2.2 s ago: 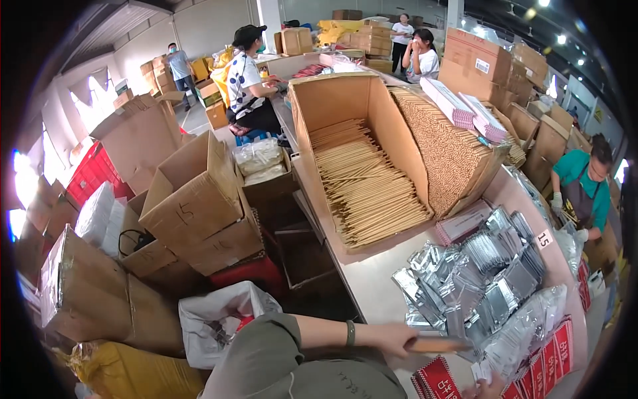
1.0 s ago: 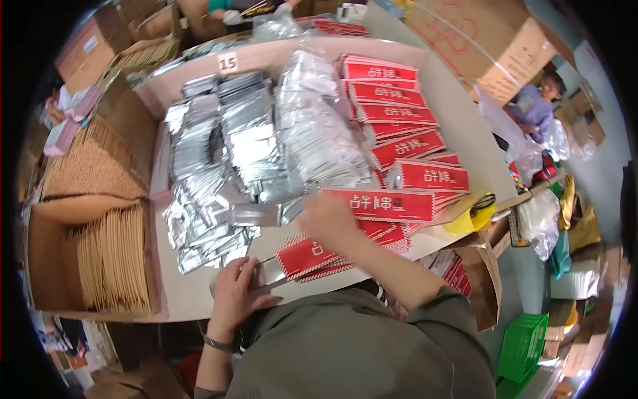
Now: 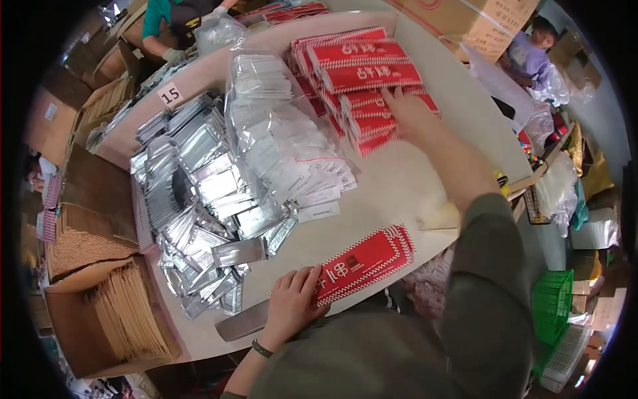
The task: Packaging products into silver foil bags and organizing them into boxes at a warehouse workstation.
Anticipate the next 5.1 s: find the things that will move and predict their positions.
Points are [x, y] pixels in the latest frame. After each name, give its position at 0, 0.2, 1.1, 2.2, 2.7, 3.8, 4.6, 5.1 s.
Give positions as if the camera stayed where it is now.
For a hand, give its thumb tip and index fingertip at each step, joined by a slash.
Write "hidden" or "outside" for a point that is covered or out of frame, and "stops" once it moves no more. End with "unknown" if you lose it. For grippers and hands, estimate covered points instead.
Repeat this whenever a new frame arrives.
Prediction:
metal scoop: [249, 320] [242, 319] [226, 345] [226, 345] [226, 345] [238, 330] [281, 313] [256, 327]
pile of red paper sleeves: [369, 95] [361, 68] [338, 117] stops
red paper sleeve: [349, 266] [347, 263] [283, 322] [283, 322] [283, 322] [331, 289] [407, 160] [407, 160]
pair of wooden chopsticks: hidden hidden hidden [200, 270] [220, 282] hidden hidden hidden
small white packet: [318, 211] [318, 211] [294, 224] [251, 236] hidden hidden hidden hidden
left hand: [325, 304]/[318, 267] [325, 300]/[317, 262] [157, 320]/[150, 318] [216, 301]/[212, 296] [221, 319]/[221, 314] [271, 311]/[249, 294] [295, 328]/[285, 311] [264, 335]/[247, 312]
right hand: [400, 141]/[388, 88] [388, 110]/[380, 75] [306, 221]/[308, 217] [259, 226]/[262, 224] [262, 313]/[255, 307] [291, 310]/[281, 297] [293, 305]/[293, 286] [282, 293]/[291, 291]

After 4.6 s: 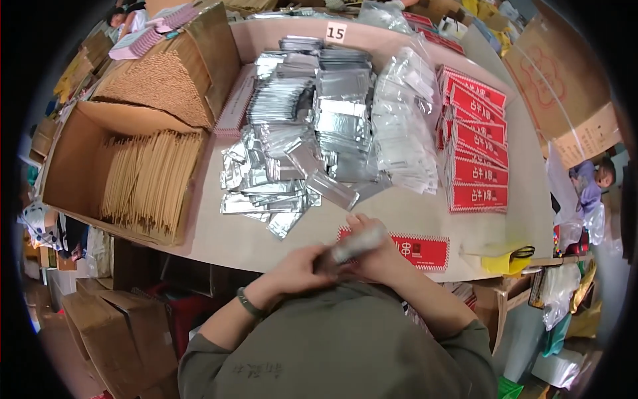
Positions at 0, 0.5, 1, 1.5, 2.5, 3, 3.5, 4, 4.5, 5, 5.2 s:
metal scoop: [349, 248] [301, 255] [278, 253] [278, 253] [278, 253] [278, 253] [278, 253] [278, 253] [282, 245] [294, 246] [303, 217]
red paper sleeve: [399, 249] [397, 247] [375, 248] [375, 248] [375, 248] [375, 248] [375, 248] [381, 246] [378, 249] [400, 225] [469, 198]
pair of wooden chopsticks: hidden hidden hidden [138, 165] [265, 197] [277, 199] [278, 201] [276, 247] [299, 242] hidden hidden
small white packet: hidden hidden [400, 186] [342, 197] [320, 184] [333, 187] [330, 188] [288, 254] hidden hidden hidden
silver foil packet: hidden hidden hidden hidden [320, 194] [316, 168] [324, 184] [282, 253] [297, 249] hidden hidden
left hand: [328, 277]/[326, 258] [283, 272]/[285, 242] [171, 194]/[164, 189] [163, 201]/[163, 201] [246, 234]/[248, 230] [253, 233]/[254, 229] [253, 234]/[255, 230] [240, 251]/[236, 254] [285, 241]/[283, 237] [299, 253]/[290, 234] [294, 250]/[282, 233]
right hand: [339, 256]/[349, 240] [330, 242]/[337, 245] [404, 198]/[410, 194] [354, 201]/[356, 198] [338, 202]/[337, 200] [343, 193]/[347, 191] [341, 191]/[346, 189] [317, 263]/[320, 246] [325, 270]/[329, 247] [328, 251]/[332, 237] [398, 195]/[410, 192]

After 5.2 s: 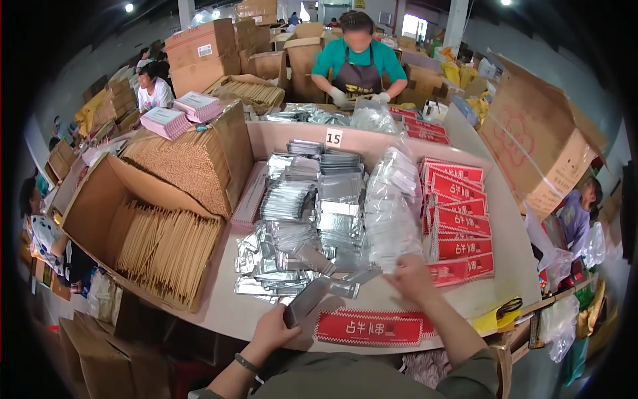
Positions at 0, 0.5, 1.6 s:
metal scoop: [306, 301] [309, 313] [292, 335]
red paper sleeve: [451, 272] [460, 294] [460, 294]
left hand: [297, 330]/[287, 316] [314, 338]/[316, 328] [296, 349]/[295, 328]
right hand: [387, 280]/[397, 277] [350, 336]/[351, 319] [330, 329]/[337, 328]

